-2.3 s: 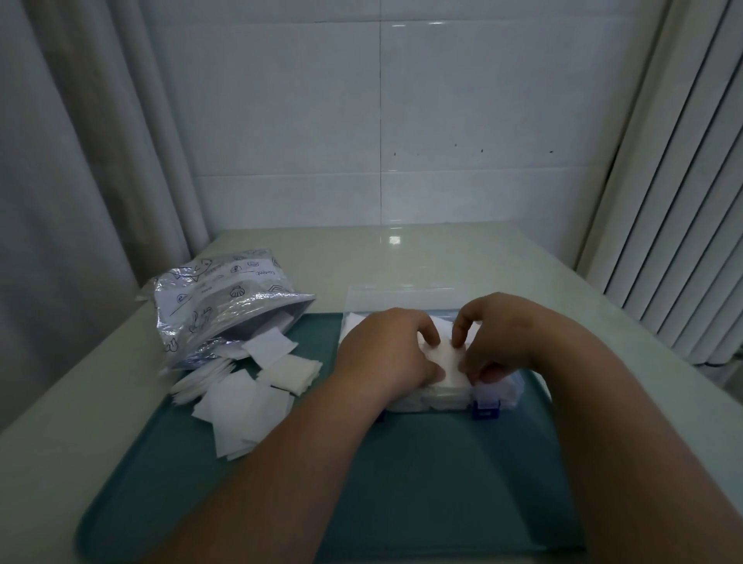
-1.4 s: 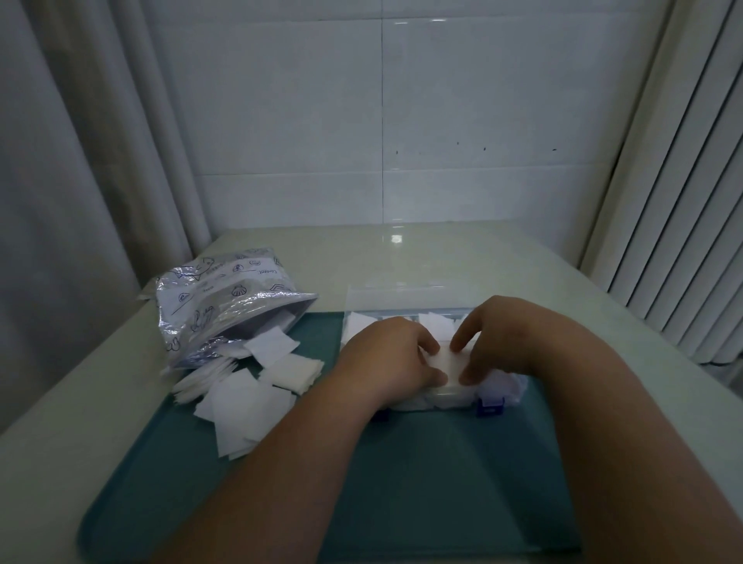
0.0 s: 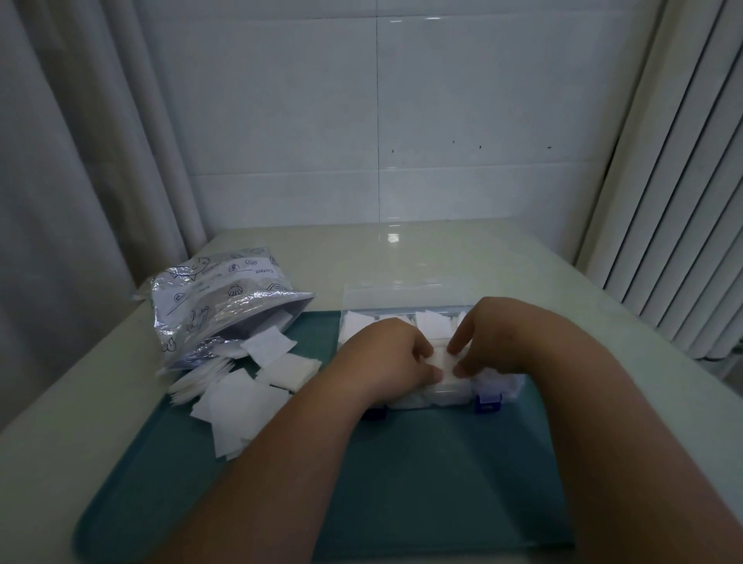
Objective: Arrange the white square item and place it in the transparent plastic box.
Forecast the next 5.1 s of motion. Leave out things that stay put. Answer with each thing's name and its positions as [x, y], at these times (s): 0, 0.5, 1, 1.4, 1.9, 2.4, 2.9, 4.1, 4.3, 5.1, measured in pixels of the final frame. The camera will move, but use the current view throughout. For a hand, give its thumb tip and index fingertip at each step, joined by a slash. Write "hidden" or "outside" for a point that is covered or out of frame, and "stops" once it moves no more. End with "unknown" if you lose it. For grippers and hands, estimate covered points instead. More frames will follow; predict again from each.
white cotton pad stack: [447, 366] [446, 357] [431, 365] stops
bunch of white cotton squares: [238, 409] [238, 409] [238, 409] [238, 409] [238, 409] [238, 409] [238, 409] [245, 423] [245, 423] [283, 357]
left hand: [442, 369]/[432, 348] [374, 319]/[386, 309] [328, 326]/[339, 318] [342, 334]/[349, 326] [408, 350]/[408, 342] [401, 366]/[400, 343] [414, 345]/[415, 325] [258, 431]/[255, 373] [260, 430]/[247, 376] [317, 347]/[306, 338]
right hand: [450, 370]/[449, 343] [445, 329]/[441, 322] [438, 375]/[423, 352] [437, 377]/[427, 350] [437, 379]/[442, 352] [439, 359]/[441, 340] [451, 334]/[438, 326] [357, 331]/[349, 323] [358, 331]/[350, 324] [357, 306]/[350, 320]

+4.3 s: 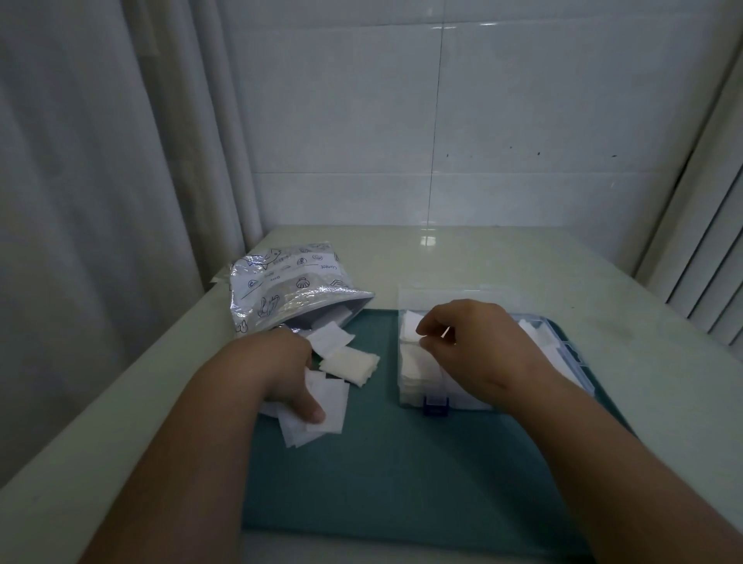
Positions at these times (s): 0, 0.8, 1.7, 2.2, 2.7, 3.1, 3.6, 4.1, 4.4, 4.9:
bunch of white cotton squares: [315, 408] [364, 348] [440, 327] [442, 307] [446, 305] [451, 309] [450, 311] [450, 308] [448, 318] [431, 302]
left hand: [325, 416]/[310, 365] [386, 343]/[373, 333] [419, 304]/[430, 313] [400, 320]/[417, 291] [412, 321]/[419, 290] [415, 337]/[425, 285] [414, 332]/[424, 285] [424, 316]/[413, 276] [429, 320]/[432, 285] [408, 321]/[416, 278]
right hand: [424, 330]/[415, 323] [428, 306]/[420, 320] [450, 334]/[460, 315] [478, 302]/[476, 288] [440, 323]/[439, 302] [448, 298]/[446, 291] [442, 305]/[452, 300] [470, 292]/[457, 293] [442, 309]/[459, 295] [435, 309]/[445, 276]

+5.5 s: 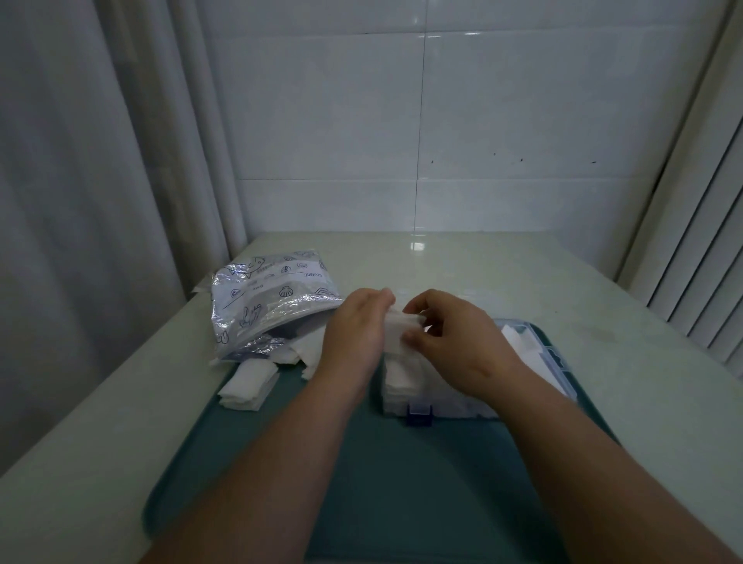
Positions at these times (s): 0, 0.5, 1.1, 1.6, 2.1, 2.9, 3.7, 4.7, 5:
bunch of white cotton squares: [399, 331] [398, 336] [416, 300] [426, 282] [445, 312] [440, 338] stops
left hand: [387, 288]/[397, 298] [370, 305]/[387, 299] [413, 293]/[400, 277] [412, 276]/[396, 262] [435, 299]/[428, 296] [438, 330]/[433, 312] [432, 334]/[432, 319] [430, 337]/[427, 321] [415, 323]/[428, 314]
right hand: [404, 328]/[403, 312] [399, 334]/[403, 305] [428, 304]/[444, 291] [470, 275]/[476, 275] [453, 298]/[464, 293] [443, 324]/[441, 312] [454, 331]/[438, 323] [453, 325]/[442, 324] [469, 314]/[448, 309]

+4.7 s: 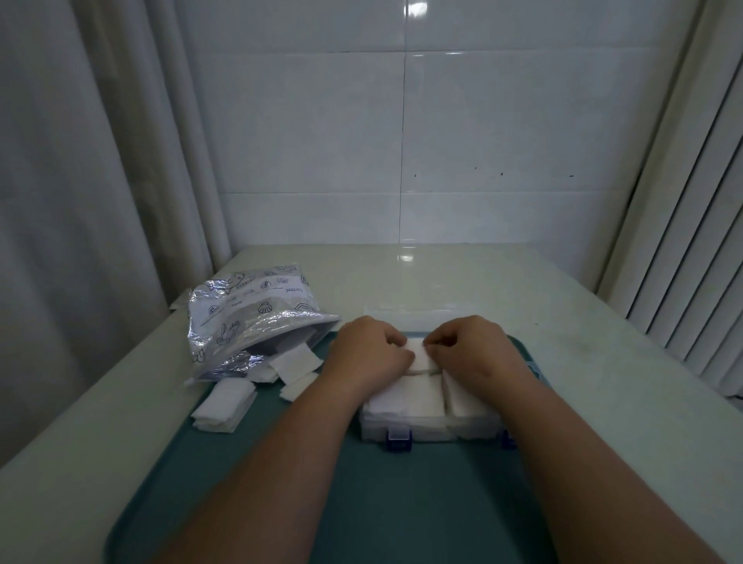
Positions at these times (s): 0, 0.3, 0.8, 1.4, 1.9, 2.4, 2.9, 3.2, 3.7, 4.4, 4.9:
bundle of white cotton pads: [297, 387] [297, 387] [297, 387] [313, 395] [299, 374] [319, 365] [353, 332] [385, 316] [395, 316] [421, 326] [409, 321]
silver foil bag: [253, 321] [253, 321] [253, 321] [253, 325] [246, 322] [238, 336] stops
left hand: [409, 352]/[407, 336] [395, 338]/[407, 329] [330, 331]/[346, 327] [341, 395]/[324, 355] [309, 372]/[323, 364] [337, 346]/[354, 326] [364, 315]/[373, 286] [385, 296]/[389, 282] [360, 324]/[374, 275] [368, 308]/[388, 278] [375, 321]/[402, 291]
right hand: [433, 340]/[422, 338] [448, 328]/[427, 323] [439, 326]/[419, 320] [438, 327]/[415, 324] [432, 328]/[413, 325] [430, 326]/[412, 322] [397, 315]/[396, 311] [418, 318]/[418, 311] [423, 303]/[410, 301] [430, 319]/[432, 296] [420, 320]/[407, 312]

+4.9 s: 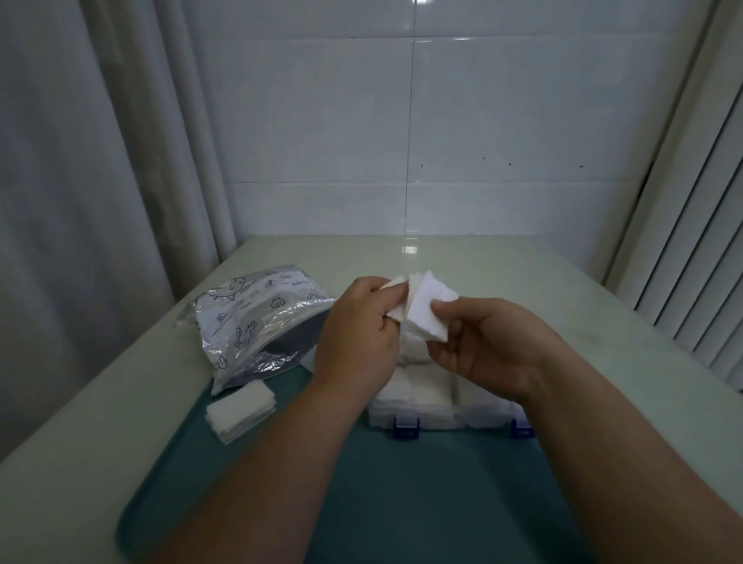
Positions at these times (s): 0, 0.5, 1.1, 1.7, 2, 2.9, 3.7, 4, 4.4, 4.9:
bundle of white cotton pads: [423, 306] [427, 304] [441, 294] [419, 302] [419, 304] [437, 298] [432, 304] [433, 303] [418, 326] [431, 307]
thin white cotton squares: [309, 359] [309, 359] [309, 359] [309, 359] [309, 359] [309, 359] [342, 380] [347, 328] [373, 346] [387, 333]
left hand: [383, 311]/[411, 281] [385, 308]/[411, 268] [372, 296]/[370, 287] [391, 312]/[385, 303] [396, 311]/[404, 302] [322, 324]/[349, 310] [341, 371]/[351, 359] [344, 304]/[356, 293] [375, 322]/[370, 320] [374, 333]/[374, 301]
right hand: [429, 310]/[415, 302] [434, 309]/[423, 295] [445, 298]/[446, 285] [434, 295]/[426, 284] [430, 296]/[431, 290] [436, 302]/[452, 296] [432, 306]/[448, 301] [435, 305]/[434, 294] [417, 326]/[404, 314] [433, 310]/[426, 301]

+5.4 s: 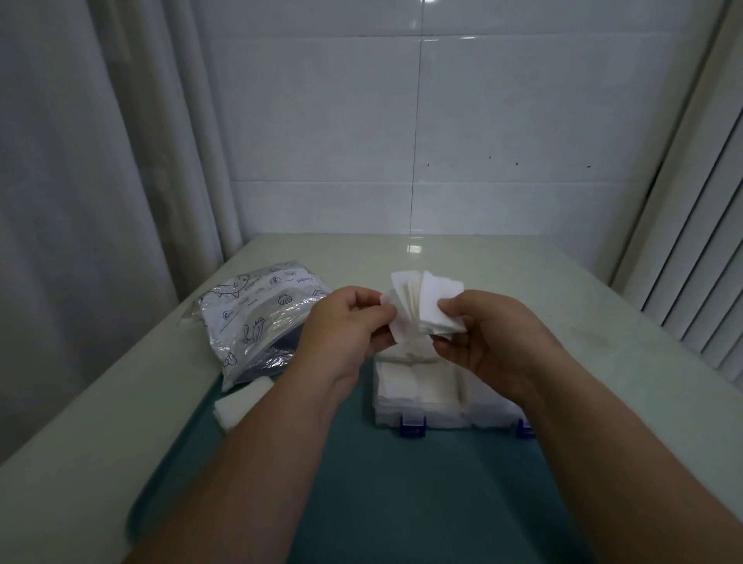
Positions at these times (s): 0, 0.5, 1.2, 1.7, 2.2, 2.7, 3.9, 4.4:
bundle of white cotton pads: [432, 305] [424, 312] [426, 318] [430, 312] [421, 320] [421, 320] [433, 309] [455, 338]
thin white cotton squares: [403, 316] [402, 308] [417, 318] [421, 312] [412, 321] [413, 320] [427, 311] [452, 342]
thick white cotton pad stack: [241, 404] [241, 404] [241, 404] [241, 404] [261, 400] [279, 396] [410, 325] [392, 313]
left hand: [390, 309]/[389, 304] [386, 310]/[396, 297] [402, 312]/[408, 306] [317, 343]/[341, 350] [269, 384]/[277, 364] [292, 371]/[294, 356] [405, 323]/[401, 290] [372, 312]/[362, 285]
right hand: [437, 307]/[431, 302] [431, 312]/[423, 309] [427, 322]/[428, 310] [431, 317]/[433, 298] [422, 327]/[423, 309] [424, 326]/[425, 308] [442, 311]/[436, 309] [466, 342]/[458, 315]

